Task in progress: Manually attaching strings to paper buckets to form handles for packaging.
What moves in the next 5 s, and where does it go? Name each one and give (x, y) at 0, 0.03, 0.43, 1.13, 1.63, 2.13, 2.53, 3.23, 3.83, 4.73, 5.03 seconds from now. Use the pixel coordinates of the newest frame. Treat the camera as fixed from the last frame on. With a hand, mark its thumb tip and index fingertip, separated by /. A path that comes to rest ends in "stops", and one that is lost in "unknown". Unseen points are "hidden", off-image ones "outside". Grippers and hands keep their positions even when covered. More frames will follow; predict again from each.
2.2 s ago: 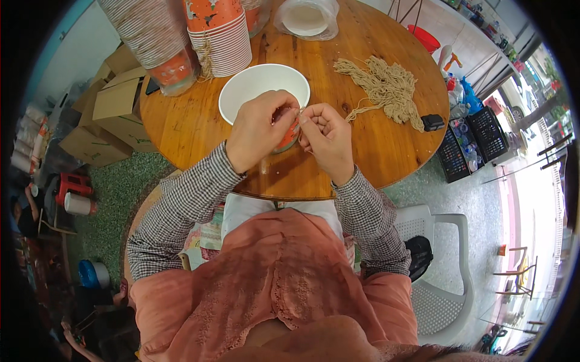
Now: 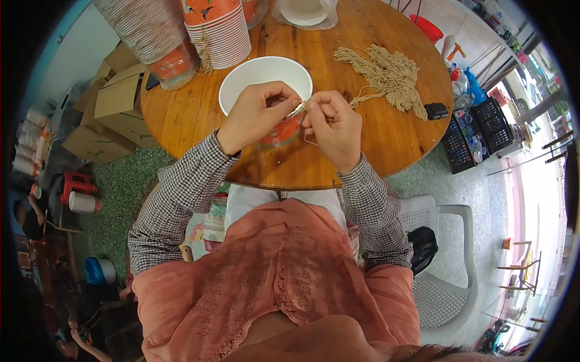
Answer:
piece of tan twine: (304, 109) (305, 109) (309, 107) (311, 125) (322, 117) (293, 170) (322, 164) (280, 170) stops
left hand: (296, 102)/(298, 104) (296, 102)/(297, 104) (291, 110)/(289, 108) (308, 108)/(308, 104) (298, 126)/(300, 121) (288, 176)/(299, 159) (253, 199)/(259, 197) (251, 178)/(262, 187) (278, 204)/(273, 205) (276, 198)/(275, 194) (272, 190)/(273, 182)
right hand: (311, 105)/(312, 104) (313, 104)/(314, 103) (323, 101)/(324, 102) (318, 92)/(317, 88) (349, 98)/(344, 75) (320, 127)/(308, 117) (353, 145)/(349, 133) (290, 188)/(287, 186) (286, 208)/(284, 203) (291, 194)/(292, 190) (297, 191)/(297, 190)

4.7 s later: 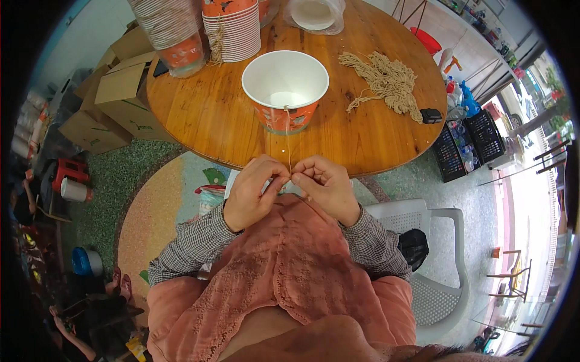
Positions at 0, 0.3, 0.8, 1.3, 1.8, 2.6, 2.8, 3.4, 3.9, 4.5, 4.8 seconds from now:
orange paper bucket with white interior: (285, 91) (285, 91) (295, 92) (262, 127) (265, 116) (250, 110) (252, 110) (252, 110) (249, 110) (257, 126) (260, 138)
piece of tan twine: (289, 152) (289, 150) (290, 57) (307, 86) (270, 111) (261, 102) (266, 101) (267, 107) (262, 106) (265, 59) (267, 59)
left hand: (284, 179)/(283, 174) (280, 171)/(282, 162) (282, 124)/(274, 107) (238, 115)/(241, 98) (281, 157)/(280, 144) (262, 136)/(272, 122) (268, 136)/(279, 124) (246, 136)/(256, 130) (246, 137)/(257, 123) (232, 101)/(244, 95) (242, 101)/(254, 91)
right hand: (297, 176)/(298, 173) (305, 172)/(304, 172) outside (394, 37)/(387, 39) (308, 108)/(309, 105) (270, 87)/(272, 88) (272, 79)/(274, 80) (269, 82)/(274, 81) (264, 81)/(270, 79) (274, 62)/(277, 63) (276, 65)/(280, 64)

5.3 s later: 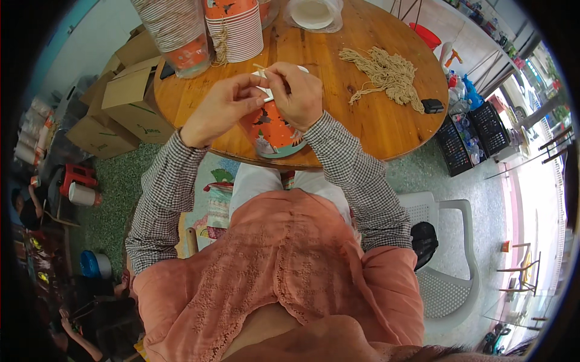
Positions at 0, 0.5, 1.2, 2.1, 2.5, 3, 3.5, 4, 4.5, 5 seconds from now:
orange paper bucket with white interior: (272, 113) (270, 93) (270, 92) (261, 90) stops
piece of tan twine: (261, 69) (290, 91) (280, 99) (287, 96) (289, 96) (292, 96) (286, 101) stops
left hand: (265, 99)/(272, 86) (270, 108)/(278, 96) (271, 108)/(279, 97) (274, 107)/(277, 101) (275, 107)/(278, 101) (271, 99)/(277, 92) (279, 113)/(276, 111) (278, 115)/(276, 109) (273, 110)/(276, 99) (273, 109)/(279, 99)
right hand: (270, 75)/(274, 69) (301, 123)/(303, 118) (284, 134)/(286, 128) (285, 118)/(288, 119) (285, 117)/(287, 118) (287, 122)/(288, 121) (286, 125)/(289, 121) (289, 120)/(289, 118) (285, 114)/(286, 115) (284, 110)/(284, 112)

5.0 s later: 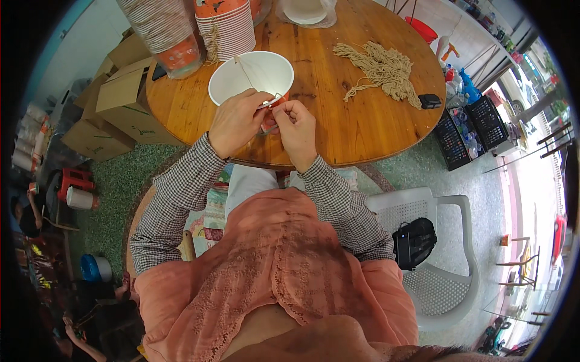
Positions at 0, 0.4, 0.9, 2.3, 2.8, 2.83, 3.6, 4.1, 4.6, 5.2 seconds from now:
orange paper bucket with white interior: (253, 90) (253, 89) (249, 90) (255, 93) (253, 91) (252, 91) (263, 94) (271, 90) (280, 92) (287, 92)
piece of tan twine: (274, 97) (274, 96) (280, 93) (264, 93) (258, 80) (258, 80) (283, 95) (282, 87) (292, 97) (294, 97)
left hand: (265, 108)/(270, 98) (267, 107)/(270, 98) (264, 107)/(263, 102) (265, 111)/(264, 113) (267, 96)/(266, 93) (267, 96)/(267, 93) (275, 105)/(274, 103) (285, 101)/(286, 105) (296, 107)/(295, 113) (301, 110)/(300, 114)
right hand: (276, 109)/(277, 111) (276, 109)/(275, 110) (286, 111)/(285, 103) (288, 103)/(281, 91) (272, 106)/(274, 104) (272, 105)/(273, 105) (311, 118)/(308, 104) (297, 97)/(292, 89) (315, 104)/(314, 95) (311, 108)/(312, 107)

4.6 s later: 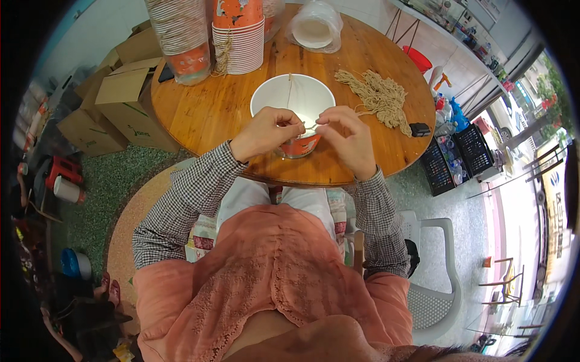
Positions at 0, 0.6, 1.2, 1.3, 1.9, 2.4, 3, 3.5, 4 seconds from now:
piece of tan twine: (300, 118) (301, 118) (304, 122) (304, 124) (308, 130) (303, 138) (298, 135) (301, 127) (303, 130)
left hand: (303, 127)/(301, 132) (307, 130)/(305, 134) (303, 122)/(301, 127) (298, 121)/(296, 123) (304, 125)/(308, 122) (303, 133)/(306, 132) (292, 156)/(296, 147) (295, 145)/(299, 134) (292, 142)/(292, 135)
right hand: (321, 127)/(321, 118) (317, 130)/(317, 129) (320, 132)/(320, 128) (319, 130)/(320, 125) (323, 140)/(324, 133) (317, 158)/(319, 155) (309, 168)/(307, 161) (313, 139)/(305, 131) (304, 147)/(304, 142)

